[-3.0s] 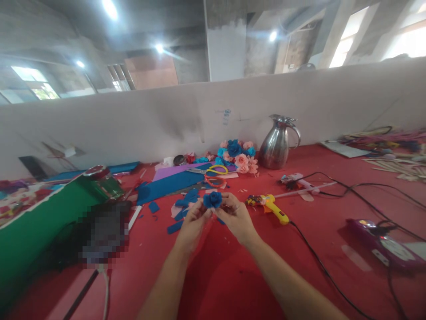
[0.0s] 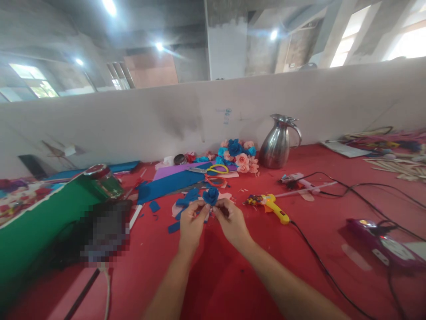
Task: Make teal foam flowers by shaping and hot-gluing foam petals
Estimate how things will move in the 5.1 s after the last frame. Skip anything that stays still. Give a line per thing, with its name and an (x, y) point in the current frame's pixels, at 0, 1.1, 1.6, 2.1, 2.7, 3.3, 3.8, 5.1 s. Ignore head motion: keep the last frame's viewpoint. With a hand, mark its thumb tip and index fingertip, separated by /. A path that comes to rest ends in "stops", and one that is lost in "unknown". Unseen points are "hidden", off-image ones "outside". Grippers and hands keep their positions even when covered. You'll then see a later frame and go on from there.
teal foam flower: (211, 196) (215, 206) (207, 203) (211, 206) (207, 204) (206, 202) (210, 207) (219, 213)
left hand: (209, 206)/(210, 208) (207, 207)/(208, 204) (208, 205)/(207, 204) (213, 208)/(212, 203) (211, 208)/(208, 204) (210, 207)/(207, 208) (212, 210)/(212, 209) (215, 214)/(218, 214)
right hand: (215, 208)/(214, 210) (221, 204)/(220, 206) (220, 201)/(219, 207) (220, 202)/(219, 206) (217, 206)/(219, 199) (216, 208)/(217, 200) (226, 196)/(222, 201) (228, 196)/(231, 203)

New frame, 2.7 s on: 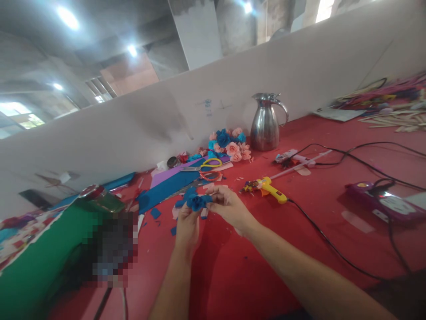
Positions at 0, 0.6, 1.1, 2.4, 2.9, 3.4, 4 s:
teal foam flower: (198, 203) (196, 201) (203, 204) (211, 209) (214, 214) (213, 216) (209, 212)
left hand: (204, 205)/(201, 201) (202, 204)/(200, 206) (205, 207)/(205, 206) (208, 210)/(212, 209) (213, 214)/(218, 215) (211, 214)/(213, 220) (206, 213)/(209, 218)
right hand: (206, 202)/(208, 195) (204, 205)/(206, 197) (212, 191)/(211, 196) (214, 191)/(220, 197) (212, 205)/(214, 207) (209, 203)/(213, 210) (211, 206)/(209, 203)

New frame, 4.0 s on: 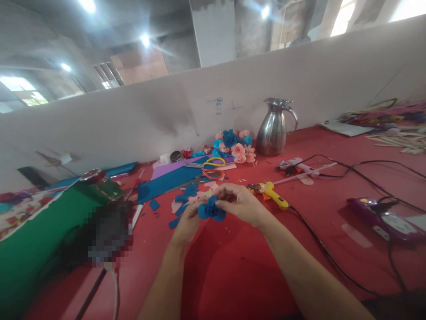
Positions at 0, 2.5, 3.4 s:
teal foam flower: (212, 209) (207, 200) (200, 200)
right hand: (216, 203)/(213, 200) (214, 192)/(216, 203) (210, 199)/(213, 201)

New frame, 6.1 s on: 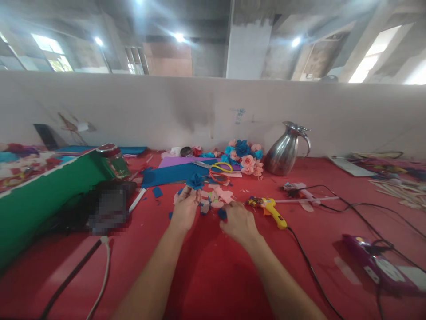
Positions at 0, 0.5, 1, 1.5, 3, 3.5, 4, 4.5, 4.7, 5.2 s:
teal foam flower: (195, 182) (201, 190) (201, 188) (188, 198) (182, 199) (193, 194) (201, 194) (213, 198) (214, 199) (217, 200)
teal foam petal: (222, 214) (225, 201) (221, 199) (212, 209) (211, 204) (213, 207) (226, 216) (229, 226) stops
yellow hot glue gun: (272, 211) (272, 211) (272, 211) (272, 211) (272, 211) (272, 211) (272, 211) (274, 207) (272, 208) (261, 226)
left hand: (199, 190)/(195, 188) (206, 196)/(201, 193) (208, 196)/(206, 194) (214, 202)/(212, 200) (210, 195)/(209, 196) (217, 203)/(216, 197) (226, 208)/(221, 207) (226, 220)/(223, 221) stops
right hand: (224, 217)/(223, 212) (220, 205)/(222, 199) (222, 198)/(222, 197) (213, 207)/(217, 205) (220, 203)/(218, 206) (222, 208)/(221, 208) (256, 207)/(254, 205) (269, 213)/(269, 210) (265, 217)/(268, 213) (261, 236)/(261, 235)

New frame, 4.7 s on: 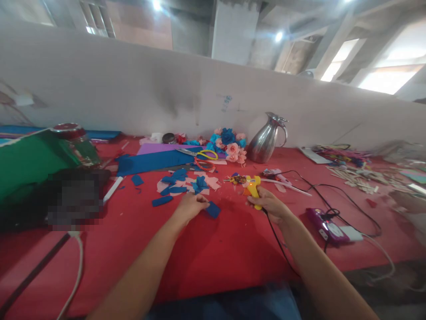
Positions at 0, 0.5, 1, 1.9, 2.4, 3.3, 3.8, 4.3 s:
teal foam flower: (200, 185) (202, 186) (205, 187) (206, 189) (204, 185) (201, 176) (203, 183) (204, 185)
teal foam petal: (212, 210) (212, 211) (212, 210) (212, 211) (213, 200) (223, 175) (220, 177) (218, 178)
yellow hot glue gun: (254, 189) (244, 205) (241, 207) (248, 195) (254, 195) stops
right hand: (247, 198)/(250, 195) (243, 215)/(243, 214) (241, 216)/(242, 216) (244, 202)/(248, 207) (217, 202)/(211, 195) (229, 172)/(225, 172) (225, 174)/(220, 173) (223, 175)/(217, 174)

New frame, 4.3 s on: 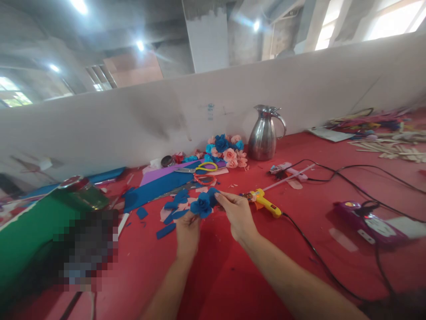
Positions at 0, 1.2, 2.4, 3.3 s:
right hand: (215, 194)/(212, 192) (212, 198)/(206, 198) (205, 214)/(202, 212) (207, 209)/(206, 206)

